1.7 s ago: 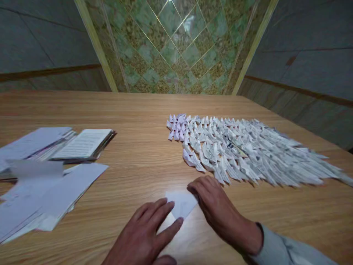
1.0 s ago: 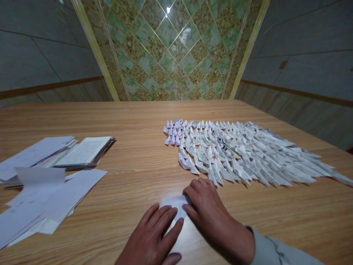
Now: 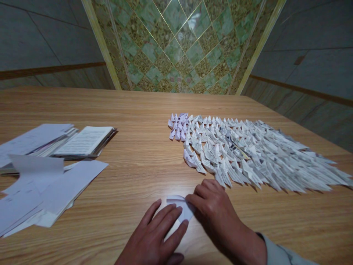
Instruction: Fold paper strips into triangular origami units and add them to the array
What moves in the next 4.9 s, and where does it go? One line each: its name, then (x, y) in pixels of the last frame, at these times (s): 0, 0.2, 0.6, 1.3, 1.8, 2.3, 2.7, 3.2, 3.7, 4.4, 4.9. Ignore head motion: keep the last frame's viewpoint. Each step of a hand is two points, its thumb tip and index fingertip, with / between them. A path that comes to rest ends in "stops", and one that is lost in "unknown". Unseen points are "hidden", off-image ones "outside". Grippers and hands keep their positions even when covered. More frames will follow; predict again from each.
small folded white paper: (181, 207) (181, 207) (180, 207) (180, 208) (183, 206) (181, 209) (181, 212) (179, 223) (176, 211) (176, 206) (176, 205)
left hand: (183, 252)/(185, 226) (183, 252)/(185, 226) (182, 248)/(185, 224) (181, 254)/(185, 223) (183, 256)/(184, 224) (173, 207)/(175, 199) (175, 215)/(175, 212) (178, 217)/(187, 210) (168, 210)/(173, 216) (169, 210)/(166, 218) (168, 209)/(164, 215)
right hand: (185, 203)/(190, 205) (185, 205)/(189, 208) (183, 210)/(192, 215) (187, 221)/(185, 216) (197, 220)/(194, 219) (188, 214)/(192, 215) (185, 216)/(181, 196) (180, 212)/(187, 218) (181, 212)/(185, 223) (181, 207)/(182, 212) (185, 206)/(186, 209)

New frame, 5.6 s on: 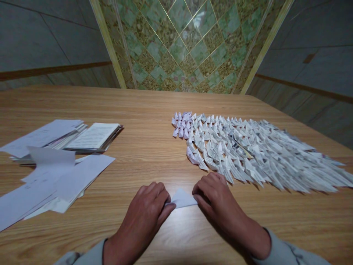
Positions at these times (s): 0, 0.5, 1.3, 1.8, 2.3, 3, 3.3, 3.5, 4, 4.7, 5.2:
small folded white paper: (181, 199) (179, 198) (180, 194) (179, 195) (178, 208) (184, 187) (179, 199) (180, 205) (181, 207) (184, 201) (179, 198)
left hand: (170, 203)/(166, 208) (169, 201)/(170, 203) (177, 200)/(177, 201) (172, 193)/(172, 199) (178, 205)/(176, 212) (179, 199)/(179, 184) (177, 195)/(176, 205) (178, 201)/(172, 213) (176, 202)/(173, 214) (174, 196)/(173, 192) (181, 212)/(181, 190)
right hand: (195, 196)/(195, 199) (183, 207)/(185, 209) (183, 193)/(187, 201) (185, 191)/(189, 195) (174, 210)/(180, 211) (187, 189)/(187, 193) (185, 193)/(181, 204) (185, 201)/(181, 204) (188, 201)/(180, 206) (180, 200)/(183, 200) (187, 204)/(180, 199)

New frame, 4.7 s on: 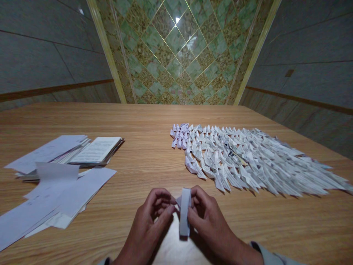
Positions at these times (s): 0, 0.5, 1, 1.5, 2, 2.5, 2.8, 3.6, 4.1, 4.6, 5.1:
small folded white paper: (184, 209) (179, 207) (176, 203) (175, 209) (176, 208) (177, 210) (175, 213) (178, 220) (177, 217) (180, 224) (180, 222)
left hand: (174, 205)/(174, 201) (181, 222)/(181, 199) (175, 210)/(179, 198) (168, 203)/(173, 200) (172, 213)/(181, 194) (173, 212)/(180, 188) (173, 210)/(178, 197) (173, 226)/(178, 236) (174, 210)/(176, 213) (178, 212)/(178, 224) (176, 208)/(173, 220)
right hand: (180, 209)/(183, 208) (187, 212)/(180, 207) (185, 210)/(179, 213) (187, 212)/(181, 217) (184, 213)/(179, 218) (188, 211)/(179, 215) (188, 213)/(182, 220) (180, 207)/(180, 213) (181, 206)/(181, 212) (179, 206)/(182, 217) (180, 204)/(184, 216)

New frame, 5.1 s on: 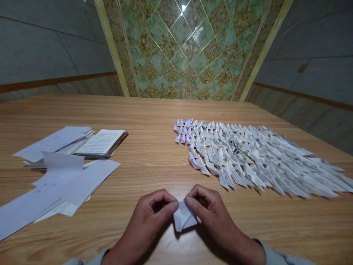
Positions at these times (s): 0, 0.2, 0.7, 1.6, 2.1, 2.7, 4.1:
small folded white paper: (184, 216) (185, 213) (188, 213) (188, 204) (188, 208) (187, 213) (184, 208)
left hand: (180, 203)/(176, 214) (182, 204)/(177, 208) (185, 212)/(182, 213) (182, 209)/(181, 215) (179, 211)/(182, 210) (176, 212)/(179, 213) (181, 205)/(182, 213)
right hand: (184, 199)/(188, 211) (187, 195)/(191, 208) (185, 200)/(189, 211) (184, 207)/(184, 198) (186, 206)/(184, 213) (181, 215)/(182, 215) (188, 196)/(192, 205)

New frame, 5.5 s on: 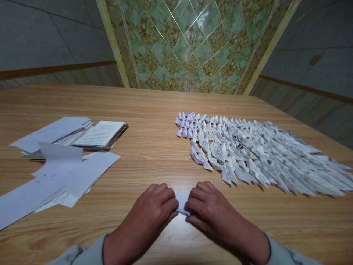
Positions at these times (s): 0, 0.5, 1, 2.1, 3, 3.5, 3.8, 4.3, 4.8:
small folded white paper: (183, 204) (182, 201) (182, 203) (182, 203) (183, 200) (181, 198) (180, 197) (177, 198) (179, 208)
left hand: (176, 208)/(174, 213) (176, 203)/(176, 212) (175, 201)/(173, 208) (174, 197)/(175, 202) (180, 198)/(183, 202) (177, 194)/(176, 206) (180, 202)/(183, 205) (177, 193)/(174, 200) (181, 202)/(176, 204)
right hand: (184, 218)/(189, 215) (187, 206)/(187, 206) (187, 199)/(188, 202) (188, 197)/(187, 197) (186, 191)/(191, 203) (185, 201)/(189, 206) (183, 198)/(189, 210) (185, 195)/(189, 201) (186, 201)/(191, 208)

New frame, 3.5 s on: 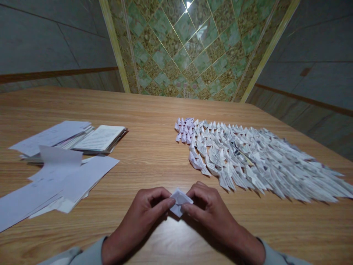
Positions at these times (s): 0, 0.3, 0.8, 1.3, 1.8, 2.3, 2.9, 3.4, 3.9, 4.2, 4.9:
small folded white paper: (179, 203) (178, 202) (176, 203) (178, 213) (181, 217) (182, 204) (179, 208) (180, 205) (180, 205) (180, 205) (182, 202)
left hand: (176, 199)/(175, 211) (179, 208)/(181, 210) (176, 198)/(173, 206) (179, 208)/(175, 210) (182, 210)/(180, 211) (175, 203)/(175, 202) (169, 208)/(171, 217) (175, 210)/(170, 215) (173, 205)/(169, 212) (172, 205)/(168, 210) (176, 208)/(178, 209)
right hand: (183, 206)/(187, 211) (182, 204)/(188, 216) (184, 200)/(187, 207) (185, 206)/(190, 213) (181, 216)/(191, 223) (181, 203)/(187, 213) (178, 208)/(187, 215) (182, 212)/(188, 216) (189, 204)/(191, 210) (189, 205)/(190, 208) (188, 203)/(185, 200)

